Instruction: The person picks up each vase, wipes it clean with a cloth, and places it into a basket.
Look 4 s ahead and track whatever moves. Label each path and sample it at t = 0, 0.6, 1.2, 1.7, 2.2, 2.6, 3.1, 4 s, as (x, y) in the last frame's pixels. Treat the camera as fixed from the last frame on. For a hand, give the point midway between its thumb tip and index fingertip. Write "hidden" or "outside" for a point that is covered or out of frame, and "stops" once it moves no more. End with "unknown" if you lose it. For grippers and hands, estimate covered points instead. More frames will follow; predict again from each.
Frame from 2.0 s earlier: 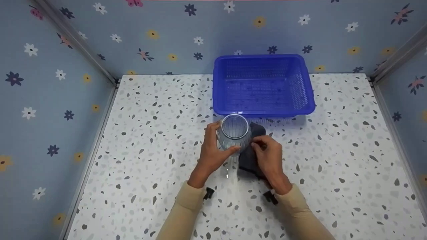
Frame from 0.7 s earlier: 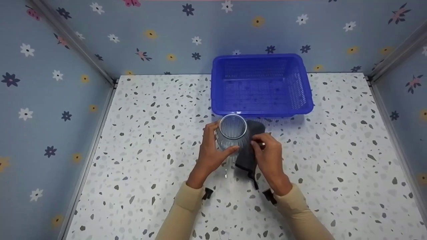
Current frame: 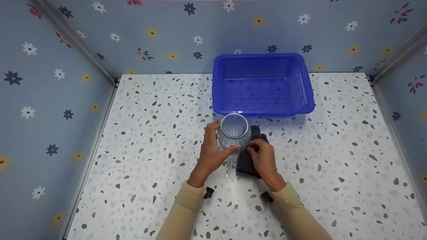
dark gray cloth: (248, 156) (250, 146) (251, 142) (249, 154) (248, 156) (249, 151) (250, 142) (248, 156)
right hand: (244, 143) (248, 134) (247, 131) (246, 140) (244, 142) (248, 137) (247, 131) (245, 142)

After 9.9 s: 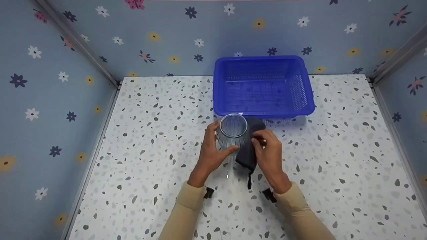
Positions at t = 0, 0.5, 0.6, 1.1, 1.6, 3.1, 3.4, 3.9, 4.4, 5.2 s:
dark gray cloth: (249, 145) (247, 157) (247, 157) (247, 156) (249, 145) (247, 157) (247, 157) (249, 146) (249, 144) (248, 157)
right hand: (247, 134) (244, 141) (243, 142) (244, 141) (247, 133) (243, 143) (244, 142) (247, 134) (246, 130) (244, 141)

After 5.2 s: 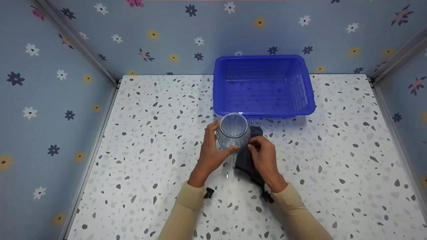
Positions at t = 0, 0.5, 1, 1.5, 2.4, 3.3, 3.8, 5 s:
dark gray cloth: (248, 157) (247, 158) (249, 146) (249, 143) (248, 154) (249, 154) (249, 145) (248, 155)
right hand: (244, 140) (243, 142) (247, 134) (245, 130) (245, 139) (245, 138) (247, 133) (245, 139)

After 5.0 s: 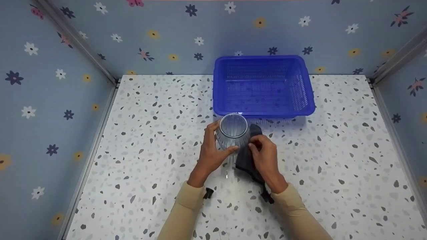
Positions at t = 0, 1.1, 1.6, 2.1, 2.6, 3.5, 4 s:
dark gray cloth: (248, 155) (248, 148) (249, 145) (248, 155) (246, 157) (249, 143) (249, 143)
right hand: (245, 139) (247, 135) (247, 133) (245, 139) (243, 142) (246, 130) (245, 131)

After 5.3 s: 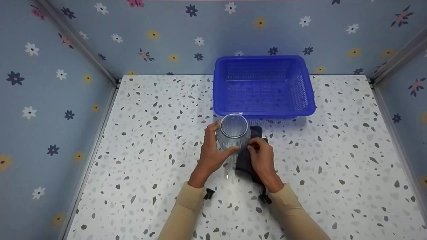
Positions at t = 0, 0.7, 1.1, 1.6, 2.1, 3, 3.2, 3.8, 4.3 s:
dark gray cloth: (247, 157) (250, 143) (250, 142) (249, 142) (248, 142) (248, 153) (248, 155) (248, 151) (249, 144)
right hand: (244, 141) (247, 132) (245, 129) (245, 129) (245, 129) (245, 138) (244, 140) (246, 137) (246, 131)

